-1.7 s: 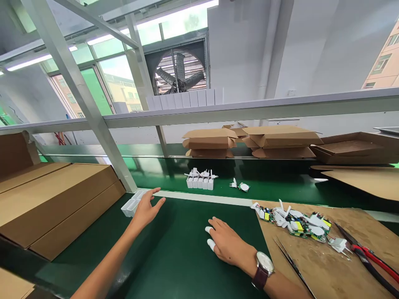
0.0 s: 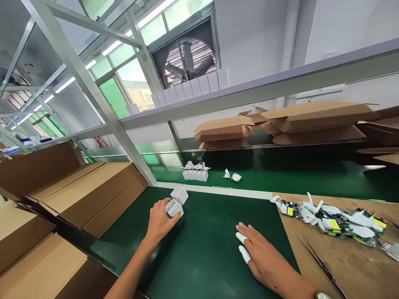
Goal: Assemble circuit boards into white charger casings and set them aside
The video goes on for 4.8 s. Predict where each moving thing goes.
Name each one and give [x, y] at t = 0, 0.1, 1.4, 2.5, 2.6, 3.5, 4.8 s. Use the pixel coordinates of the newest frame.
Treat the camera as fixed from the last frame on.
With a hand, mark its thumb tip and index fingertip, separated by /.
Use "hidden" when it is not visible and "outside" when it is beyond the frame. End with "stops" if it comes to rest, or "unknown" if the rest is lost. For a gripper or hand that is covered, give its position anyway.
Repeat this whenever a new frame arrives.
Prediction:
white charger casing: [174, 208] [182, 212] [207, 204] [230, 221] [230, 221] [227, 220] [228, 227]
circuit board with white plug: [236, 177] [236, 177] [236, 177] [246, 191] [261, 207] [256, 232] [246, 229]
left hand: [177, 209]/[172, 200] [183, 211]/[180, 201] [206, 205]/[205, 210] [241, 180]/[242, 189] [253, 192]/[253, 204] [228, 234]/[223, 205] [235, 240]/[229, 218]
right hand: [250, 251]/[237, 243] [250, 252]/[237, 244] [249, 251]/[235, 241] [257, 221]/[262, 198] [262, 219]/[267, 196] [267, 239]/[256, 221] [259, 237]/[255, 215]

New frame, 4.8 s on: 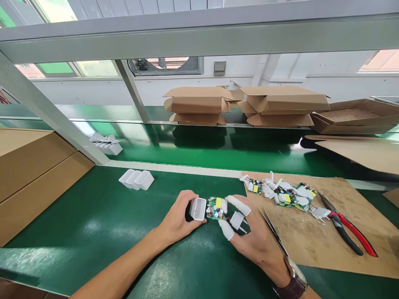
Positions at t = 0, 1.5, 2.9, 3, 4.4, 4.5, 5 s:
white charger casing: [198, 209] [198, 212] [205, 216] [207, 215] stops
circuit board with white plug: [216, 208] [211, 212] [211, 216] [209, 215] [203, 214] stops
left hand: [203, 217]/[200, 198] [202, 216]/[203, 200] [207, 225]/[210, 204] [207, 225]/[211, 204] [209, 229]/[200, 192] [206, 222]/[198, 191] [204, 220]/[198, 192]
right hand: [227, 216]/[228, 198] [223, 225]/[215, 208] [214, 233]/[214, 210] [214, 232]/[215, 209] [216, 220]/[204, 214] [214, 219]/[203, 210] [216, 220]/[207, 213]

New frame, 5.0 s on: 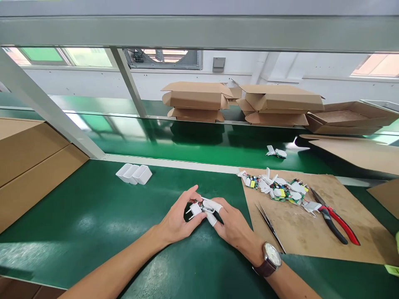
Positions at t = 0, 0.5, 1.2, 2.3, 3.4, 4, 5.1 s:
white charger casing: [205, 207] [206, 209] [206, 210] [202, 203] [228, 179] stops
white charger casing: [143, 174] [143, 174] [143, 174] [143, 174] [143, 174] [143, 174] [167, 176]
circuit board with white plug: [201, 206] [202, 208] hidden [199, 197] hidden hidden hidden
circuit board with white plug: [280, 154] [280, 154] [280, 154] [280, 154] [280, 154] [260, 152] [212, 217]
left hand: [203, 214]/[198, 186] [204, 217]/[201, 189] [208, 222]/[198, 191] [198, 205]/[197, 185] [209, 156]/[214, 145] [201, 143]/[200, 140] [158, 179]/[161, 180]
right hand: [214, 214]/[206, 207] [215, 215]/[207, 208] [212, 202]/[203, 204] [205, 213]/[201, 202] [182, 221]/[188, 222] [189, 224]/[192, 219] [213, 213]/[204, 201]

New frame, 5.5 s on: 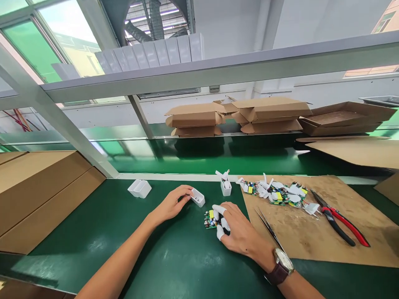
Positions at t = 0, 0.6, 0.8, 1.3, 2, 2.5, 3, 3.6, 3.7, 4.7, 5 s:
white charger casing: [197, 198] [195, 200] [197, 201] [200, 208] [201, 211] [202, 211] [202, 211] [202, 211] [203, 211] [206, 213] [208, 213]
circuit board with white plug: [212, 218] [214, 213] [212, 213] [210, 207] [208, 209] [209, 209] [208, 209] [209, 209] [208, 209] hidden hidden
left hand: [189, 195]/[194, 198] [188, 200]/[192, 191] [200, 211]/[193, 187] [205, 218]/[201, 191] [203, 216]/[202, 193] [201, 217]/[204, 194] [204, 217]/[203, 194] [205, 219]/[204, 194] [205, 218]/[204, 194] [205, 217]/[199, 187] [207, 224]/[195, 188]
right hand: [225, 224]/[211, 212] [228, 222]/[217, 206] [226, 220]/[216, 203] [224, 220]/[216, 205] [223, 224]/[212, 206] [225, 224]/[212, 207] [224, 224]/[211, 207] [224, 222]/[213, 202] [223, 221]/[213, 202] [217, 220]/[204, 211] [219, 220]/[207, 216]

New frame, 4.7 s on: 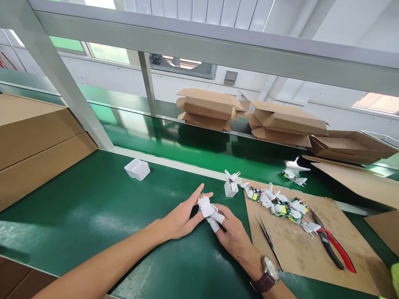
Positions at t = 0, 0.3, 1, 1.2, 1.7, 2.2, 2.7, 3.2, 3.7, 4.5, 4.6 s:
left hand: [205, 214]/[204, 183] [206, 222]/[201, 183] [199, 213]/[205, 201] [199, 212]/[204, 203] [200, 212]/[205, 203] [206, 222]/[209, 198] [209, 227]/[210, 199] [211, 227]/[212, 200] [210, 233]/[205, 189] [209, 224]/[206, 192] [209, 224]/[206, 194]
right hand: [216, 219]/[206, 209] [217, 220]/[207, 214] [214, 224]/[204, 212] [215, 223]/[207, 211] [213, 224]/[205, 211] [218, 211]/[206, 205] [215, 213]/[204, 209] [215, 213]/[204, 209] [218, 218]/[213, 207] [218, 210]/[210, 206] [216, 211]/[207, 209]

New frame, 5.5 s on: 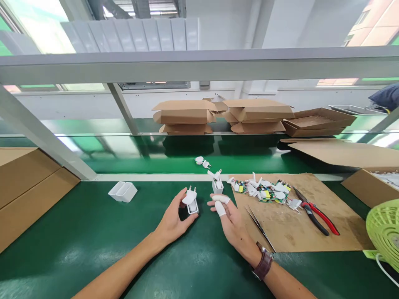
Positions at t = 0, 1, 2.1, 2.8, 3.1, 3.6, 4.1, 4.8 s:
white charger casing: [193, 205] [209, 187] stops
white charger casing: [127, 192] [127, 192] [127, 192] [183, 203] [183, 204] [179, 201] [191, 214] [193, 214]
circuit board with white plug: [199, 160] [194, 160] [208, 252] [198, 244] [197, 234] [203, 203] [198, 209] [201, 208]
left hand: [194, 212]/[187, 188] [192, 163]/[192, 162] [153, 192]/[153, 184] [187, 206]/[181, 204] [187, 214]/[182, 189] [178, 212]/[178, 187] [195, 222]/[196, 200] [192, 223]/[195, 198]
right hand: [218, 201]/[211, 196] [213, 211]/[205, 203] [205, 224]/[197, 207] [204, 237]/[195, 215] [209, 235]/[196, 218] [216, 218]/[211, 204] [213, 226]/[207, 210] [214, 229]/[204, 210]

